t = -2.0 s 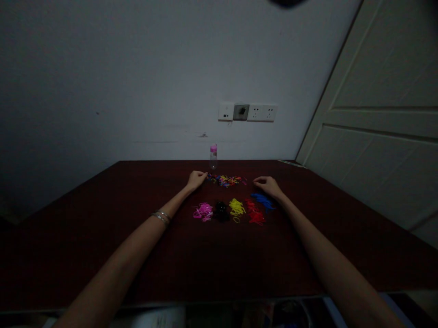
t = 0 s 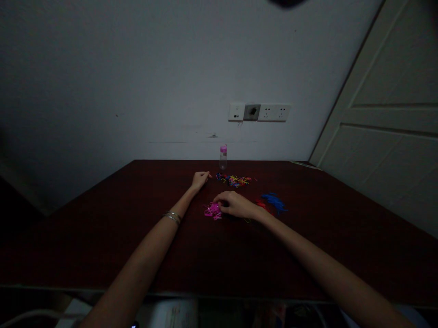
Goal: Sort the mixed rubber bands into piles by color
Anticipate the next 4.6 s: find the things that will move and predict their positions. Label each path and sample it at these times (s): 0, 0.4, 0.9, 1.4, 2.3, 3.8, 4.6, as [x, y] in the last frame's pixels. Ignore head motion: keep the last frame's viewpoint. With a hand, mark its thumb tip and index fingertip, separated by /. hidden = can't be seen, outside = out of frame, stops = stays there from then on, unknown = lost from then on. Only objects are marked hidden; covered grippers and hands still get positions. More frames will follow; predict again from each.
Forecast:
left hand: [210, 172]/[211, 178] [210, 172]/[211, 178] [215, 175]/[215, 179] [227, 180]/[224, 175] [224, 181]/[225, 180] [224, 176]/[225, 177] [223, 176]/[223, 177]
right hand: [221, 208]/[213, 205] [230, 192]/[224, 190] [269, 181]/[266, 180] stops

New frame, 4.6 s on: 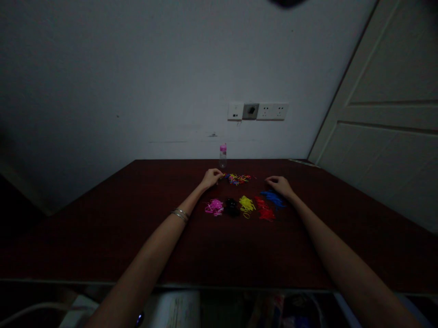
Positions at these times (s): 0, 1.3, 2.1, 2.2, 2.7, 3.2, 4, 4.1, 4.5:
yellow rubber band: hidden hidden hidden hidden [234, 181] [245, 196] [245, 197] [245, 197] hidden
left hand: [222, 175]/[223, 176] [221, 175]/[220, 175] [233, 181]/[234, 179] [234, 181]/[235, 179] [234, 181]/[235, 179] [246, 195]/[249, 192] [245, 198]/[250, 196] [245, 197]/[249, 194] [226, 179]/[227, 177]
right hand: [268, 181]/[265, 181] [265, 182]/[261, 181] [239, 184]/[236, 179] [238, 184]/[236, 182] [244, 182]/[242, 182] [251, 180]/[249, 181] [250, 178]/[248, 181] [250, 179]/[249, 181] [252, 190]/[250, 192]

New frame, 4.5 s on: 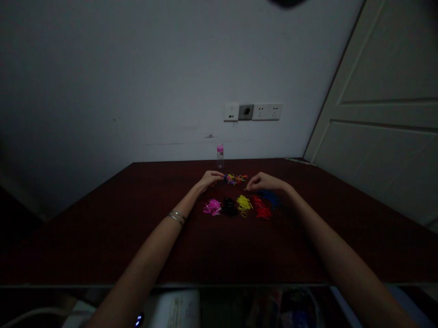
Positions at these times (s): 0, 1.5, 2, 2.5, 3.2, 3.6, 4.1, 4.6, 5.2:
yellow rubber band: hidden hidden hidden hidden [236, 177] [239, 179] [246, 194] hidden hidden
left hand: [224, 179]/[225, 177] [215, 179]/[216, 177] [216, 179]/[217, 177] [215, 178]/[217, 177] [236, 184]/[237, 183] [232, 179]/[232, 182] [222, 180]/[223, 180] [227, 185]/[225, 185] [228, 185]/[229, 185]
right hand: [249, 189]/[248, 191] [245, 181]/[245, 181] [249, 181]/[249, 181] [251, 176]/[251, 178] [238, 178]/[239, 180] [241, 181]/[241, 182] [252, 195]/[251, 196] [252, 188]/[250, 188] [266, 175]/[265, 176]

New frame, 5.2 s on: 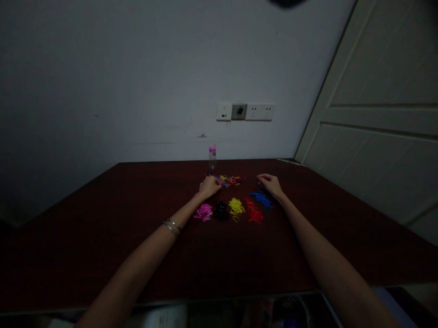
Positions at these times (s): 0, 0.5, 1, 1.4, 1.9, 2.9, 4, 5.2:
blue rubber band: [222, 186] [231, 184] [259, 195] hidden hidden hidden hidden hidden
left hand: [219, 186]/[220, 186] [230, 183]/[230, 182] [256, 193]/[257, 192] [210, 170]/[210, 172] [195, 170]/[197, 175] [195, 171]/[197, 175] [197, 172]/[198, 176] [206, 182]/[206, 182]
right hand: [258, 177]/[257, 178] [258, 177]/[256, 178] [258, 177]/[257, 179] [256, 180]/[255, 180] [251, 181]/[248, 179] [247, 177]/[243, 174] [235, 176]/[233, 176] [257, 179]/[255, 180]

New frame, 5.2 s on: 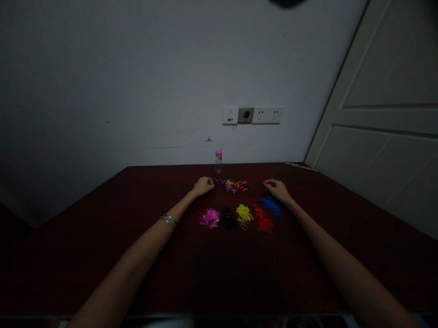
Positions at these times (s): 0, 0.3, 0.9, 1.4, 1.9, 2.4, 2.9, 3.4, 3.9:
black rubber band: hidden hidden hidden hidden [225, 186] [223, 188] [229, 205] hidden hidden
left hand: [212, 186]/[213, 187] [210, 182]/[211, 182] [210, 182]/[210, 184] [216, 182]/[216, 184] [226, 186]/[226, 187] [223, 189]/[224, 190] [228, 204]/[226, 206] [209, 182]/[211, 185] [208, 182]/[211, 185]
right hand: [265, 184]/[263, 185] [265, 184]/[263, 185] [266, 184]/[263, 185] [256, 183]/[254, 182] [229, 190]/[228, 191] [236, 193]/[235, 195] [239, 195]/[234, 193] [237, 196]/[231, 195] [239, 197]/[232, 196]

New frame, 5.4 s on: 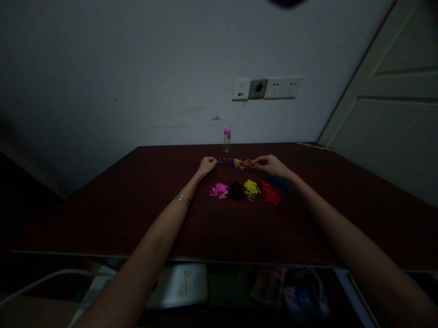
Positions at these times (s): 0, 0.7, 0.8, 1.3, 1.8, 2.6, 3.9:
black rubber band: [251, 166] [239, 183] hidden hidden hidden hidden hidden
pink rubber band: hidden hidden hidden hidden hidden [240, 165] [225, 182]
left hand: [215, 162]/[218, 163] [225, 167]/[225, 170] [225, 167]/[225, 170] [226, 165]/[227, 166] [242, 169]/[240, 170] [240, 165]/[241, 166] [221, 179]/[227, 182]
right hand: [254, 168]/[251, 167] [245, 178]/[241, 182] [245, 175]/[241, 178] [265, 165]/[260, 167] [268, 167]/[263, 167] [268, 167]/[264, 169] [251, 173]/[245, 177]

